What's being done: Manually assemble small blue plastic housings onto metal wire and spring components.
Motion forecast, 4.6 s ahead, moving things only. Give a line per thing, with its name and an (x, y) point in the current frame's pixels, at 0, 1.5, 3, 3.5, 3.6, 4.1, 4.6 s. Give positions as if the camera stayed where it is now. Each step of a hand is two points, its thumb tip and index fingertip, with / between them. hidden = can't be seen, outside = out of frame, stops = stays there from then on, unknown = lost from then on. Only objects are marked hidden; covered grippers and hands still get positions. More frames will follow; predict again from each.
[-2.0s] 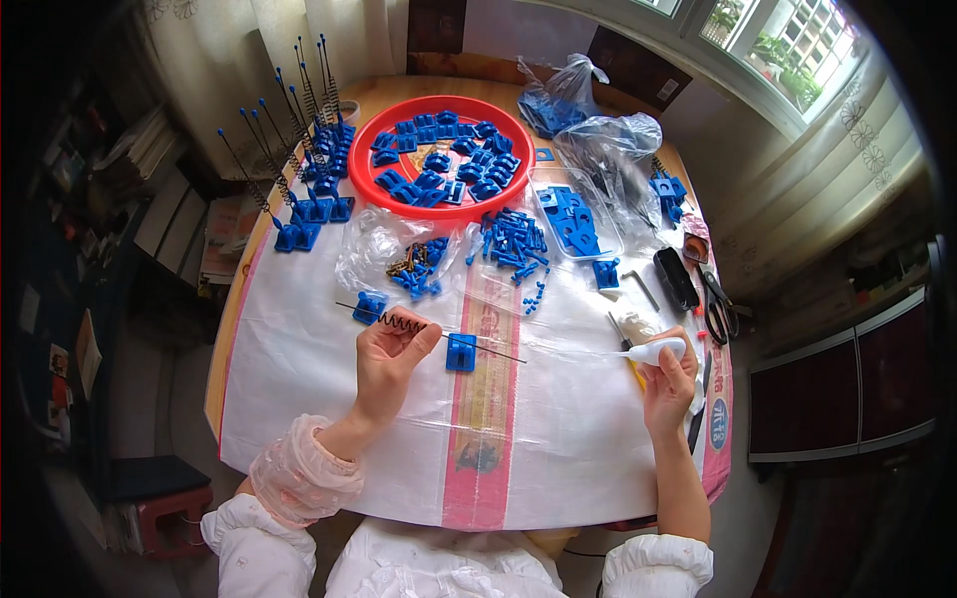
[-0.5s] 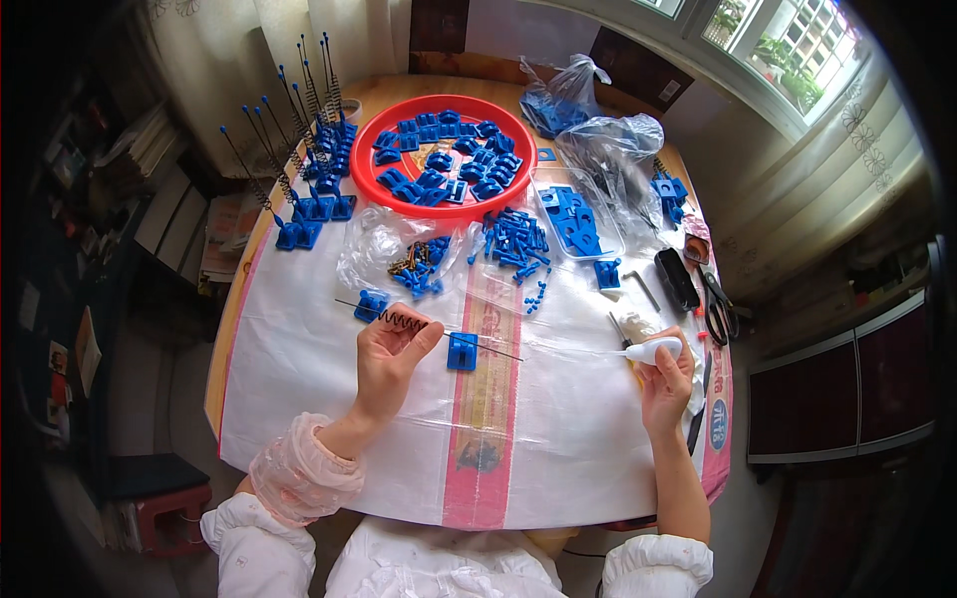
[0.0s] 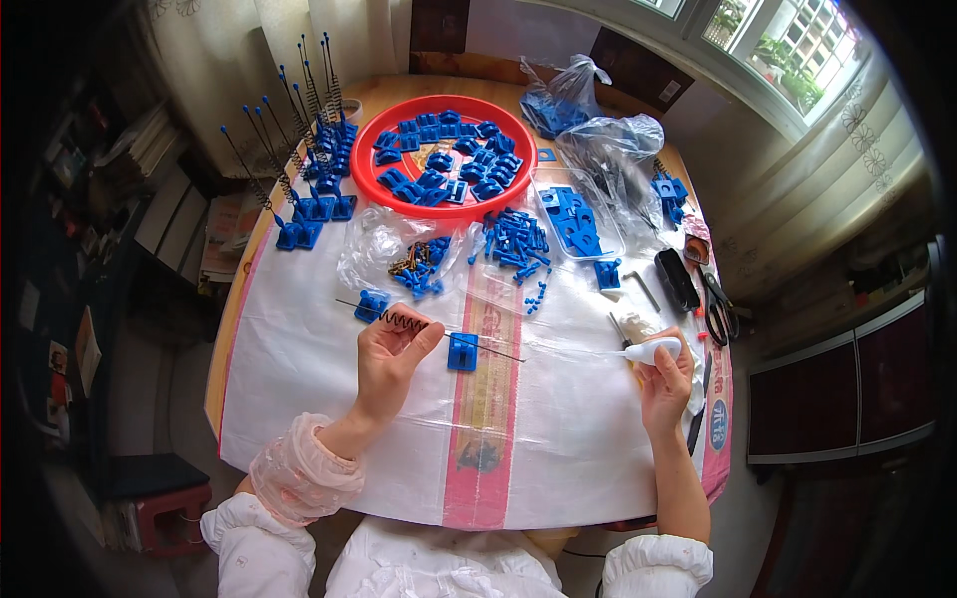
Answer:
black wire rod with coil spring: (405, 321) (429, 355) (535, 310) (550, 301) (558, 298) (573, 295) (582, 284)
white glue bottle: (653, 350) (678, 330) (678, 307) (663, 316) stops
left hand: (438, 330)/(431, 334) (463, 372)/(442, 367) (540, 339)/(518, 326) (554, 329)/(529, 315) (560, 329)/(534, 313) (569, 324)/(542, 308) (569, 326)/(544, 301)
right hand: (663, 342)/(657, 348) (675, 330)/(680, 315) (654, 303)/(673, 285) (570, 338)/(565, 322) (559, 340)/(555, 322) (562, 335)/(558, 323) (565, 326)/(564, 316)

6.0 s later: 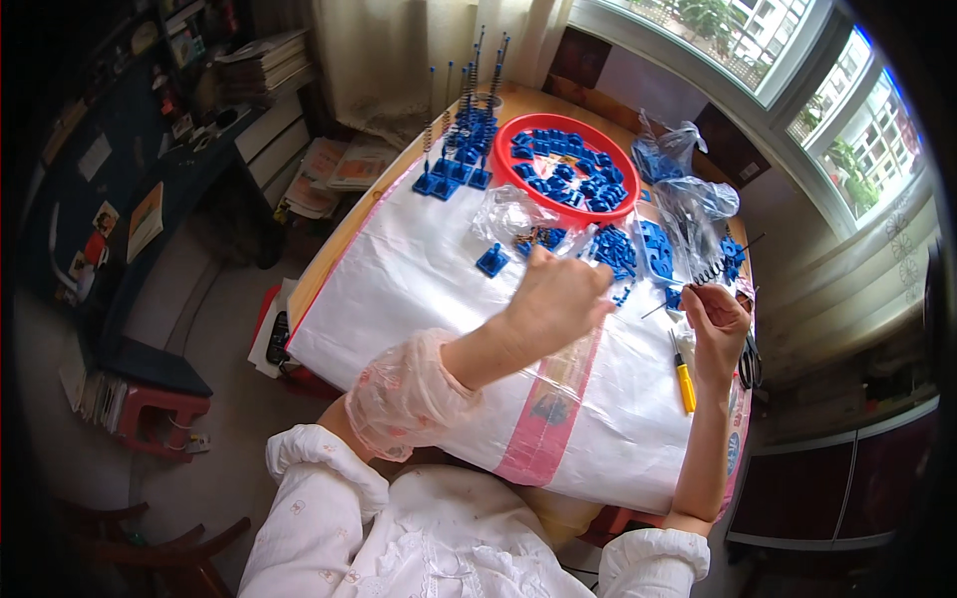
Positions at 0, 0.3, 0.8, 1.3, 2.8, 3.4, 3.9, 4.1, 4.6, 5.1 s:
black wire rod with coil spring: (709, 274) (714, 276) (711, 273) (711, 273) (761, 278) (759, 277) (769, 286) (748, 290) (711, 306) (699, 306)
tiny blue end cap: hidden hidden hidden hidden (606, 306) (614, 307) (633, 338) (625, 341) (614, 342) (611, 342)
left hand: (609, 303)/(596, 292) (591, 276)/(587, 273) (609, 294)/(613, 288) (605, 289)/(607, 284) (601, 303)/(606, 302) (607, 309)/(614, 306) (625, 335)/(632, 338) (616, 339)/(624, 342) (605, 334)/(613, 345) (603, 335)/(611, 347)
right hand: (685, 294)/(688, 289) (686, 295)/(689, 292) (685, 295)/(688, 292) (685, 295)/(687, 292) (729, 293)/(729, 293) (728, 292)/(728, 292) (723, 306)/(726, 303) (704, 312)/(710, 305) (670, 322)/(682, 310) (663, 320)/(673, 309)

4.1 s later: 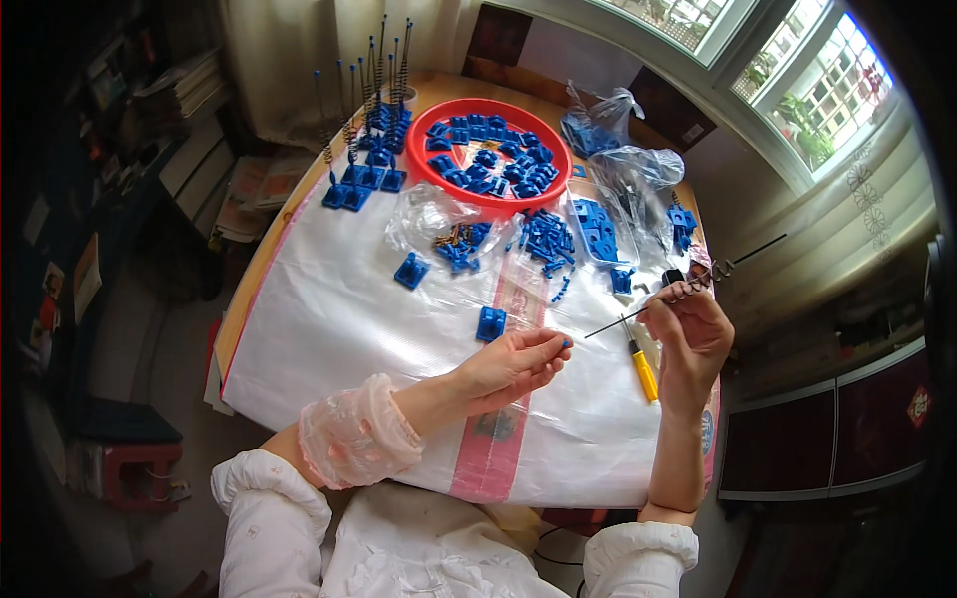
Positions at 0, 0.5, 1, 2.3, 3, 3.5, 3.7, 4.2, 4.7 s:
black wire rod with coil spring: (704, 277) (661, 298) (647, 299) hidden (646, 298) (646, 296) (645, 294) (641, 288) (634, 289)
tiny blue end cap: (568, 342) (555, 345) (553, 345) (552, 348) (551, 346) (550, 345) (548, 343) stops
right hand: (654, 308)/(660, 298) (615, 322)/(626, 307) (605, 320)/(616, 308) unknown

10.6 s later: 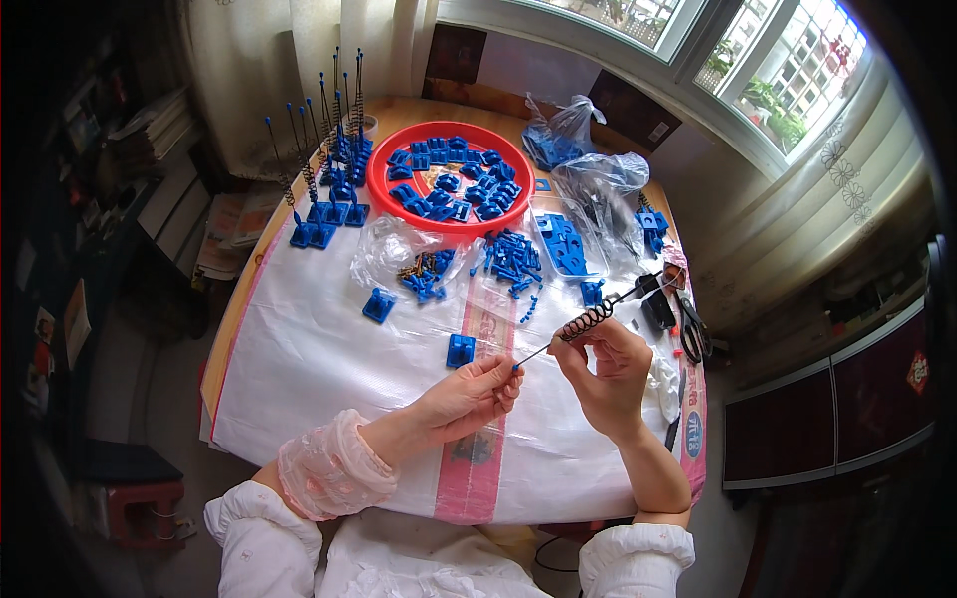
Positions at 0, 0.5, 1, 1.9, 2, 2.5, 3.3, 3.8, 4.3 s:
black wire rod with coil spring: (586, 320) (585, 321) (577, 323) (566, 311) (564, 313) (549, 314) (544, 315) stops
left hand: (506, 359)/(518, 371) (507, 360)/(519, 371) (507, 358)/(521, 371) (498, 343)/(529, 364) (497, 343)/(528, 364) (495, 351)/(522, 368) stops
right hand: (554, 346)/(560, 339) (553, 347)/(559, 340) (549, 348)/(555, 339) (551, 341)/(558, 336) (550, 341)/(557, 336) (540, 340)/(548, 340) (533, 343)/(542, 345) stops

